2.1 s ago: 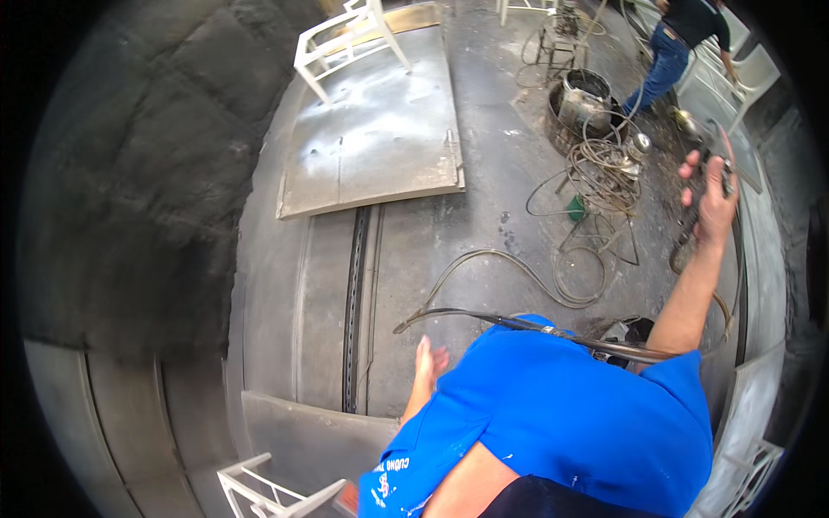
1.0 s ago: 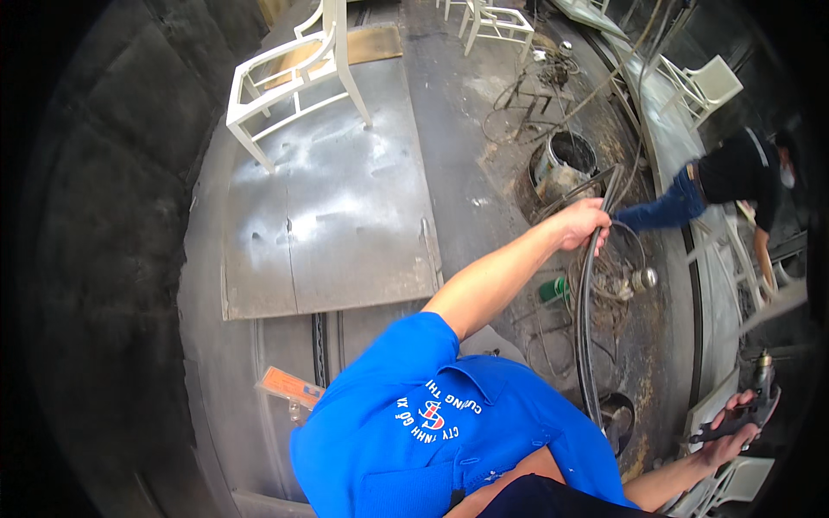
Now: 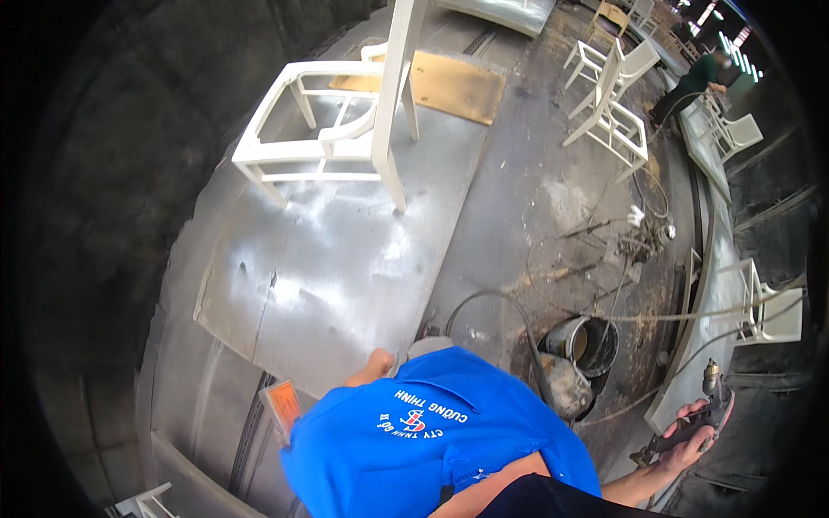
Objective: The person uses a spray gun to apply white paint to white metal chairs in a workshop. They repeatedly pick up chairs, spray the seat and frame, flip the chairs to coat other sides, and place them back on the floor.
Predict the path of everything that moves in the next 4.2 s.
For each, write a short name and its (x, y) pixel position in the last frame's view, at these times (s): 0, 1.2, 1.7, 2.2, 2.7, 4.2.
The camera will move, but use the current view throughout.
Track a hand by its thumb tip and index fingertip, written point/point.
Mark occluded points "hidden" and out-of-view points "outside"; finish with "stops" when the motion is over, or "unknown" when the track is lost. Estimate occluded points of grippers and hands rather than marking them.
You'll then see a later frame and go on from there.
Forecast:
spray gun: (700, 414) (675, 161) (650, 141) (615, 108) (610, 112) (612, 152)
spray gun hose: (518, 313) (692, 153) (663, 118) (628, 86) (625, 88) (639, 118)
brown cardboard sheet: (440, 85) (440, 85) (440, 85) (449, 85) (447, 81) (501, 135)
left hand: (391, 360)/(390, 362) (497, 167)/(492, 172) (484, 138)/(478, 145) (479, 133)/(476, 138) (485, 129)/(486, 137) (479, 203)/(470, 184)
right hand: (710, 431)/(709, 399) (674, 156)/(682, 165) (654, 142)/(652, 136) (621, 109)/(619, 105) (620, 115)/(613, 109) (619, 157)/(602, 140)

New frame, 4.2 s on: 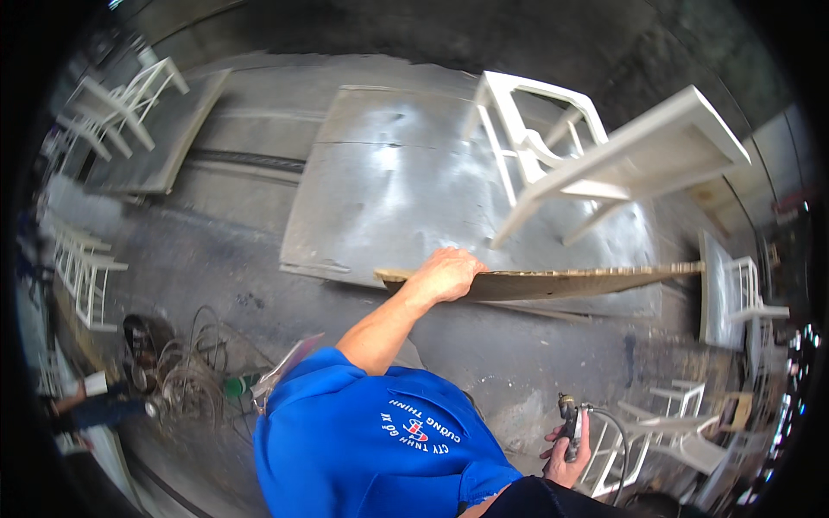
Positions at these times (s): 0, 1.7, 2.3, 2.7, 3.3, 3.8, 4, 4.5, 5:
spray gun: (570, 425) (171, 171) (153, 167) (154, 176) (129, 156) (116, 168) (113, 176) (128, 177) (124, 183)
spray gun hose: (623, 447) (251, 103) (175, 129) (172, 134) (131, 130) (90, 179) (85, 186) (111, 187) (103, 200)
brown cardboard sheet: (544, 281) (106, 117) (124, 115) (114, 106) (136, 65) (140, 82) (141, 99) (147, 124) (145, 125)
left hand: (464, 278)/(485, 267) (100, 245)/(97, 245) (114, 208)/(112, 203) (106, 197)/(105, 195) (107, 119)/(111, 112) (122, 117)/(131, 111) (135, 128)/(144, 125) (133, 132)/(139, 135) (126, 130)/(142, 129)
right hand: (565, 433)/(583, 411) (165, 185)/(164, 167) (147, 179)/(151, 163) (150, 187)/(156, 171) (120, 156)/(141, 147) (111, 147)/(127, 157) (105, 158)/(126, 162) (134, 154)/(141, 159) (128, 161)/(140, 165)

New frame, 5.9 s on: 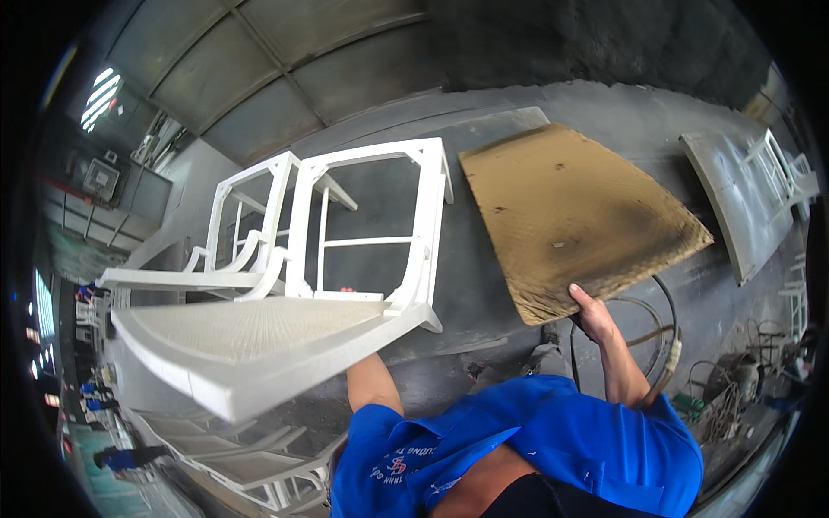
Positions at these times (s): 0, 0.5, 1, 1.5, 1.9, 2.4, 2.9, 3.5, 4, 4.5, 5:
spray gun: (579, 321) (548, 368) (570, 325) (578, 241) (557, 292) (565, 234) (696, 124) (712, 88) (713, 89) (638, 141) (454, 268)
spray gun hose: (674, 352) (622, 428) (658, 390) (670, 318) (650, 274) (680, 272) (740, 308) (750, 286) (746, 285) (711, 306) (622, 261)
brown cardboard sheet: (570, 218) (536, 198) stops
white mesh-back armchair: (339, 278) (330, 288) (348, 266) (348, 266) (348, 266) (348, 266) (342, 271) (345, 275) (350, 271) (339, 283) (335, 296)
left hand: (312, 300)/(326, 280) (325, 307)/(341, 294) (569, 356)/(560, 362) (666, 365)/(666, 350) (677, 325)/(668, 321) (623, 350)/(618, 323) (192, 356)/(205, 348) (192, 403)/(202, 375) (186, 385)/(196, 362) (194, 394)/(201, 363) (176, 408)/(195, 375)
right hand: (574, 285)/(562, 291) (544, 393)/(555, 354) (578, 349)/(570, 302) (582, 247)/(577, 226) (566, 310)/(552, 278) (563, 245)/(556, 229) (720, 140)/(691, 89) (721, 84)/(703, 54) (719, 84)/(702, 53) (647, 155)/(630, 104) (458, 284)/(438, 251)

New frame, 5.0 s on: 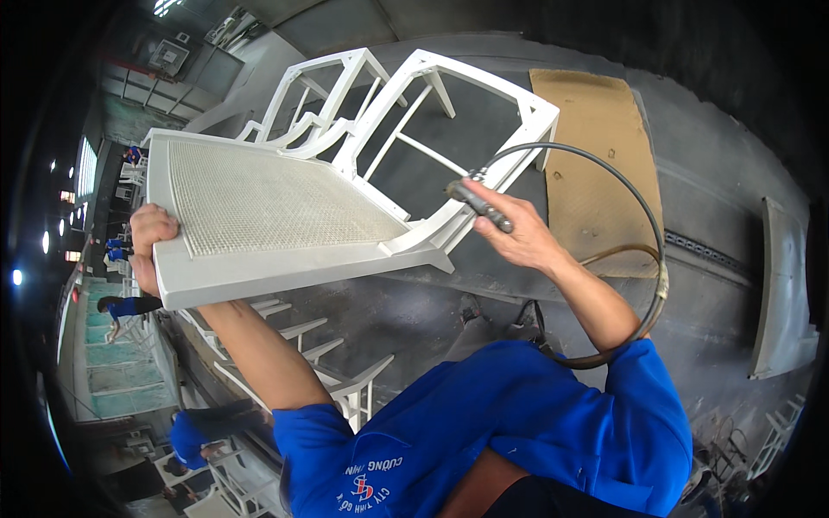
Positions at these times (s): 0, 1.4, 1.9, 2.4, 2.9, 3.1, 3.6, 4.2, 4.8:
spray gun: (478, 203) (449, 175) (463, 142) (448, 165) (472, 204) (469, 196) (519, 262) (641, 433) outside
spray gun hose: (662, 285) (634, 265) (616, 283) (542, 364) (491, 430) (500, 418) (513, 463) outside (344, 494)
white mesh-back armchair: (356, 194) (365, 195) (352, 199) (350, 200) (356, 197) (363, 190) (391, 172) (390, 200) (531, 216)
left hand: (143, 262)/(171, 235) (136, 271)/(163, 239) (133, 273)/(167, 236) (144, 282)/(174, 213) (149, 283)/(175, 195) (135, 217)/(121, 171) (169, 137)/(166, 112) (178, 254)/(171, 223) (471, 304)/(463, 274)
right hand: (476, 223)/(467, 179) (438, 188)/(433, 155) (447, 150)/(455, 124) (430, 171)/(452, 138) (448, 202)/(482, 178) (446, 195)/(481, 169) (494, 258)/(534, 226) (636, 441)/(663, 424) outside

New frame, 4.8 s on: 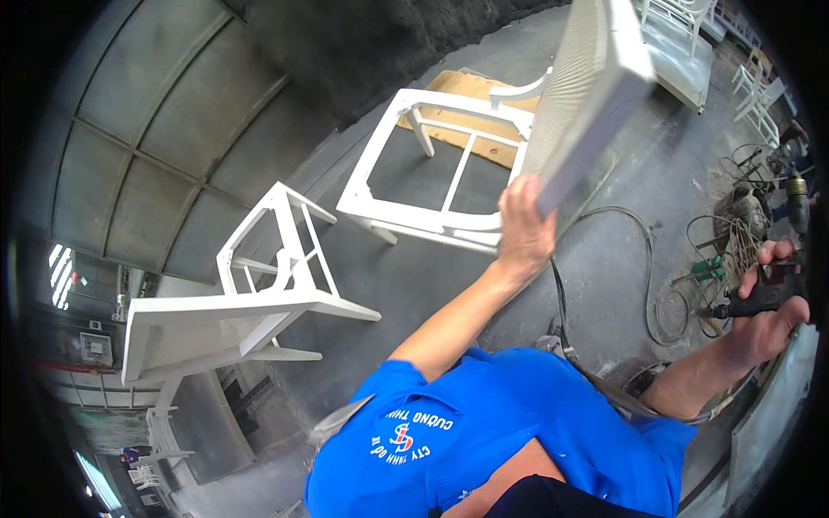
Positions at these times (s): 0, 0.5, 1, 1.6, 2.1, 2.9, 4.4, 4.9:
spray gun: (777, 275) (419, 258) (422, 201) (413, 197) (423, 193) (589, 371) (606, 189) (584, 190)
spray gun hose: (686, 417) (573, 451) (573, 367) (561, 366) (564, 374) (651, 509) (699, 186) (600, 167)
white mesh-back armchair: (512, 149) (491, 171) (491, 171) (491, 171) (491, 171) (491, 171) (453, 93) (409, 108)
left hand: (553, 214)/(535, 176) (454, 317)/(446, 290) (397, 391)/(392, 387) (397, 361)/(397, 360) (395, 377)/(395, 376) (473, 261)/(453, 242) (294, 93)/(239, 152) (273, 177)/(217, 230)
right hand: (801, 318)/(795, 236) (425, 284)/(408, 240) (429, 224)/(413, 187) (407, 206)/(405, 174) (420, 203)/(418, 170) (572, 388)/(588, 352) (604, 198)/(596, 184) (545, 219)/(535, 219)

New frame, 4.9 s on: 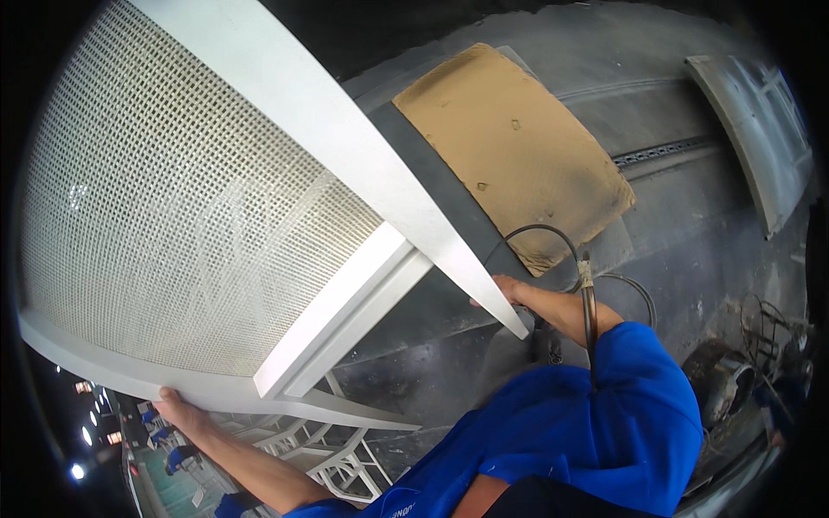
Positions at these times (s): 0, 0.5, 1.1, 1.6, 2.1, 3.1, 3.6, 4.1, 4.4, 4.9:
spray gun: (523, 314) (484, 306) (514, 315) (501, 288) (524, 266) outside (212, 100) (311, 170) (321, 178) (337, 156)
spray gun hose: (586, 275) (626, 258) (674, 303) (630, 268) (682, 280) (574, 197) (429, 92) (355, 161) (354, 168) (362, 161)
white mesh-back armchair: (259, 246) (314, 275) (379, 289) (397, 260) (404, 227) (393, 225) stops
left hand: (148, 384)/(140, 359) (154, 365)/(152, 350) (237, 266)/(248, 259) (294, 236)/(303, 234) (326, 219)/(322, 217) (343, 299)/(347, 297) (513, 303)/(529, 310) (408, 346)/(415, 329) (404, 341)/(414, 329) (402, 340)/(410, 334)
right hand: (472, 307)/(474, 289) (481, 321)/(475, 300) (505, 324)/(514, 303) (487, 283)/(499, 287) (519, 285)/(524, 252) outside (200, 119)/(196, 94) (312, 179)/(302, 168) (322, 185)/(312, 175) (336, 163)/(329, 152)

